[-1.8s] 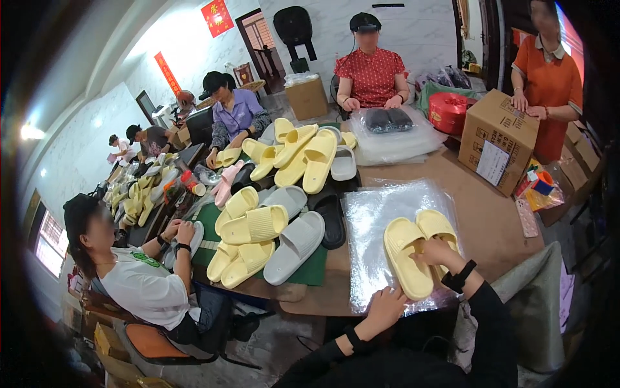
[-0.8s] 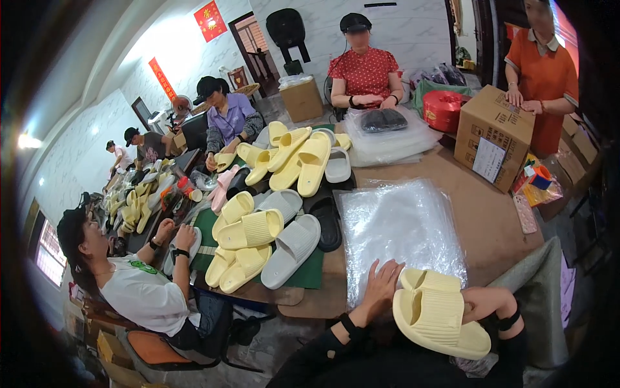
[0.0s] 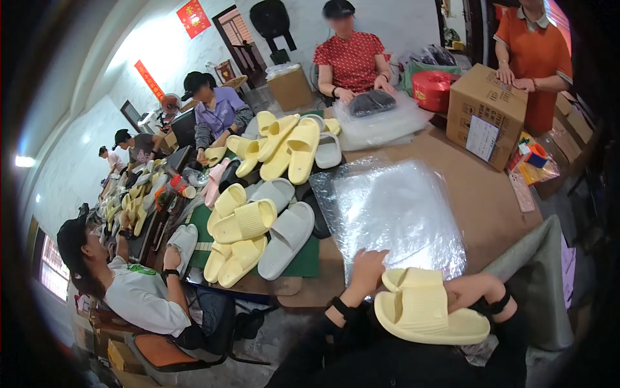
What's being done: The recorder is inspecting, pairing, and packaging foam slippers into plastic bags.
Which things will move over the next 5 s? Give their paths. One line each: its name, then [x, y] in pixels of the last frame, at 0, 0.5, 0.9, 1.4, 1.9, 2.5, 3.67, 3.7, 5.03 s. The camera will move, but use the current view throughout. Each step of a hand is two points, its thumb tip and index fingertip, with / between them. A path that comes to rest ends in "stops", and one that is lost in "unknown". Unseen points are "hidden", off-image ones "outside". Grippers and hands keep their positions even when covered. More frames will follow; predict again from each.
yellow foam slipper: [428, 318] [420, 295] [424, 293] [397, 242] [394, 236] [442, 211] [467, 203] stops
yellow foam slipper: [417, 281] [436, 253] [449, 254] [432, 223] [421, 224] [452, 190] [490, 195] stops
gray foam slipper: hidden hidden hidden [233, 201] [233, 201] [237, 200] [394, 254] [397, 255] [391, 246]
gray foam slipper: hidden hidden hidden [205, 202] [205, 202] [205, 202] [205, 202] [205, 202] [380, 216]
clear plastic bag: [386, 218] [386, 221] [387, 229] [403, 231] [399, 232] [453, 202] [483, 206] stops
left hand: [383, 265]/[387, 253] [382, 253]/[385, 243] [396, 268]/[403, 251] [421, 288]/[435, 276] [384, 267]/[387, 253] [258, 199]/[236, 194] [402, 272]/[395, 266] [403, 278]/[398, 272] [403, 299]/[408, 279]
right hand: [442, 317]/[425, 308] [431, 292]/[433, 283] [434, 292]/[439, 283] [413, 261]/[414, 250] [425, 307]/[413, 261] [497, 167]/[480, 157] [432, 242]/[438, 232] [434, 242]/[439, 235] [406, 222]/[408, 214]

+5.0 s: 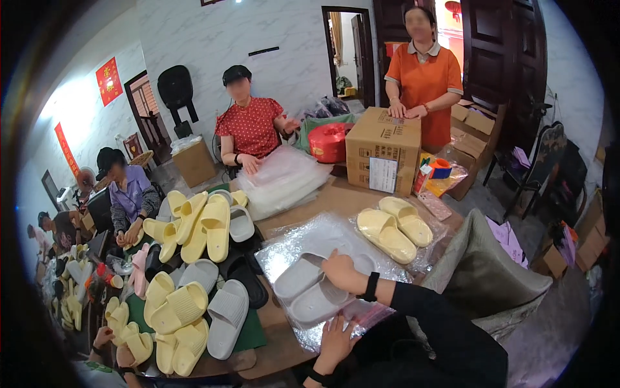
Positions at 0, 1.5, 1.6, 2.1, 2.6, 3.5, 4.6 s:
gray foam slipper: [327, 296] [389, 338] [388, 341] [383, 339] [381, 321] [346, 303] [309, 285]
gray foam slipper: [308, 273] [361, 303] [359, 314] [348, 318] [354, 301] [369, 272] [345, 264]
clear plastic bag: [329, 281] [329, 281] [329, 281] [325, 270] [323, 269] [330, 278] [330, 279]
left hand: [359, 337]/[356, 318] [341, 326]/[336, 309] [335, 319]/[330, 302] [331, 316]/[327, 305] [327, 309]/[323, 303] [363, 319]/[367, 314] [328, 322]/[313, 312]
right hand: [334, 271]/[334, 263] [405, 324]/[383, 324] [406, 329]/[383, 331] [398, 324]/[378, 323] [392, 314]/[381, 311] [364, 305]/[367, 296] [343, 313]/[338, 301]

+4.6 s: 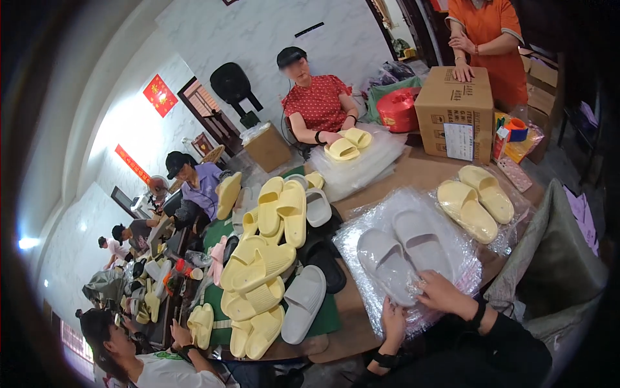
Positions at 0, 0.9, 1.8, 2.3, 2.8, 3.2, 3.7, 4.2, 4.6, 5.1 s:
gray foam slipper: [387, 266] [383, 254] [385, 255] [404, 260] [447, 175] [450, 189] stops
gray foam slipper: [423, 244] [423, 248] [417, 242] [436, 234] [462, 158] [475, 168] stops
yellow foam slipper: [263, 268] [263, 268] [263, 268] [263, 268] [263, 268] [263, 268] [263, 268] [289, 271] [317, 223] [425, 279]
yellow foam slipper: [242, 260] [242, 260] [242, 260] [242, 260] [242, 260] [242, 260] [242, 260] [242, 260] [307, 226] [395, 245]
clear plastic bag: [409, 257] [408, 258] [409, 258] [418, 255] [452, 171] [464, 183] stops
left hand: [403, 305]/[389, 294] [403, 304]/[393, 296] [407, 307]/[399, 293] [399, 307]/[398, 301] [402, 305]/[399, 301] [405, 304]/[404, 300] [308, 267]/[301, 262] [290, 253]/[273, 247] [319, 229]/[309, 223] [424, 273]/[425, 265]
right hand: [418, 297]/[414, 284] [437, 289]/[445, 289] [421, 295]/[409, 296] [431, 276]/[427, 270] [468, 200]/[463, 193] [416, 297]/[412, 287] [416, 298]/[412, 290] [415, 302]/[413, 292] [415, 300]/[412, 290] [424, 297]/[423, 289]

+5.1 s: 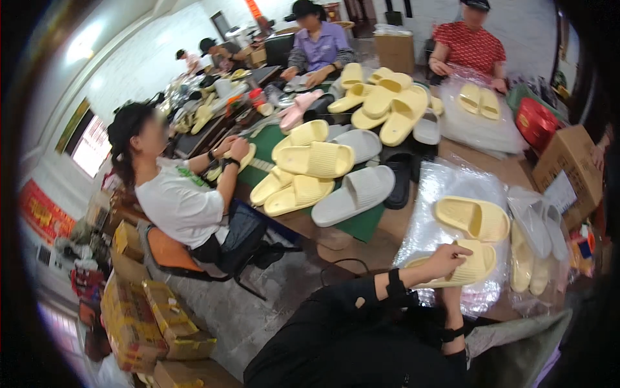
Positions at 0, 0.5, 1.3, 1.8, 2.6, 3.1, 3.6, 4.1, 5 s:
yellow foam slipper: [455, 265] [461, 254] [451, 253] [454, 245] [452, 255] [444, 251] [450, 330] [437, 331] [453, 285]
yellow foam slipper: [472, 218] [472, 218] [472, 218] [470, 213] [490, 248] [480, 243] [463, 291] [456, 296] [492, 275]
clear plastic bag: [455, 238] [455, 238] [455, 238] [455, 238] [455, 238] [455, 238] [455, 238] [462, 227] [463, 223]
left hand: [464, 259]/[469, 254] [435, 277]/[451, 262] [433, 302]/[446, 288] [429, 299]/[445, 285] [429, 300]/[436, 288] [428, 297]/[438, 283] [435, 281]/[449, 264] [425, 264]/[424, 262] [434, 273]/[448, 265]
right hand: [437, 278]/[441, 272] [456, 269]/[461, 259] [462, 255]/[472, 226] [471, 231]/[474, 223] [473, 260]/[472, 250] [447, 257]/[453, 246] [459, 338]/[449, 314] [446, 337]/[438, 316] [456, 293]/[462, 287]

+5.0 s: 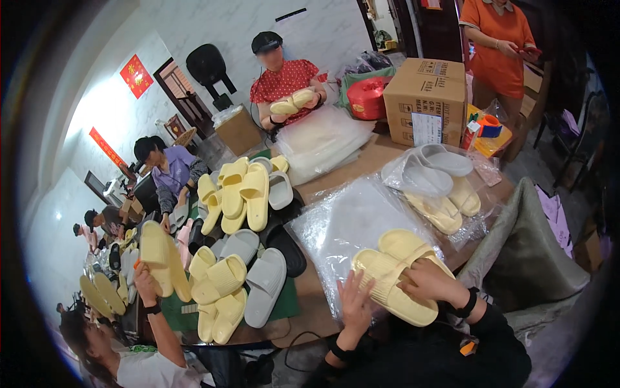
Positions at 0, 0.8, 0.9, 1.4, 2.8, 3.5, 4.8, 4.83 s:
yellow foam slipper: [392, 286] [368, 253] [362, 254] [351, 245] stops
yellow foam slipper: [415, 253] [399, 235] [392, 236] [381, 232] stops
clear plastic bag: [360, 238] [381, 242] [375, 243] [369, 248] [371, 243] stops
left hand: [369, 292]/[373, 278] [396, 300]/[387, 277] [391, 296]/[374, 272] [380, 298]/[346, 280] [369, 294]/[362, 282] [361, 298]/[351, 287] [366, 297]/[360, 286] [368, 296]/[362, 285]
right hand: [402, 288]/[405, 279] [377, 262]/[376, 248] [379, 270]/[377, 251] [395, 288]/[395, 261] [450, 290]/[434, 288] [483, 169]/[484, 165] [478, 138]/[480, 119] [480, 135]/[482, 118]

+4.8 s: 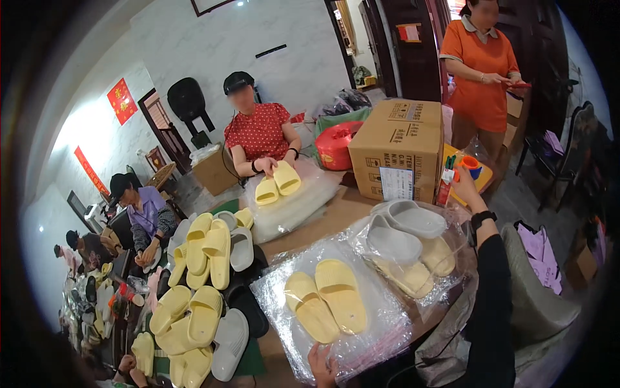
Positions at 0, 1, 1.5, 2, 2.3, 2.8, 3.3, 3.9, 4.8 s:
yellow foam slipper: [311, 307] [311, 307] [326, 317] [317, 298] [361, 209] [384, 222] stops
yellow foam slipper: [342, 295] [342, 295] [353, 300] [344, 269] [399, 191] [411, 204] stops
clear plastic bag: [331, 306] [331, 306] [337, 308] [332, 298] [387, 210] [403, 216] stops
left hand: [332, 356]/[325, 346] [327, 355]/[319, 338] [352, 370]/[347, 352] [333, 355]/[327, 343] stops
right hand: [453, 183]/[455, 164] [351, 362]/[337, 366] [349, 340]/[343, 335] [348, 323]/[357, 286] [381, 255]/[390, 226] [397, 282]/[429, 264] [335, 353]/[333, 335] [339, 348]/[334, 331] [339, 347]/[334, 330]

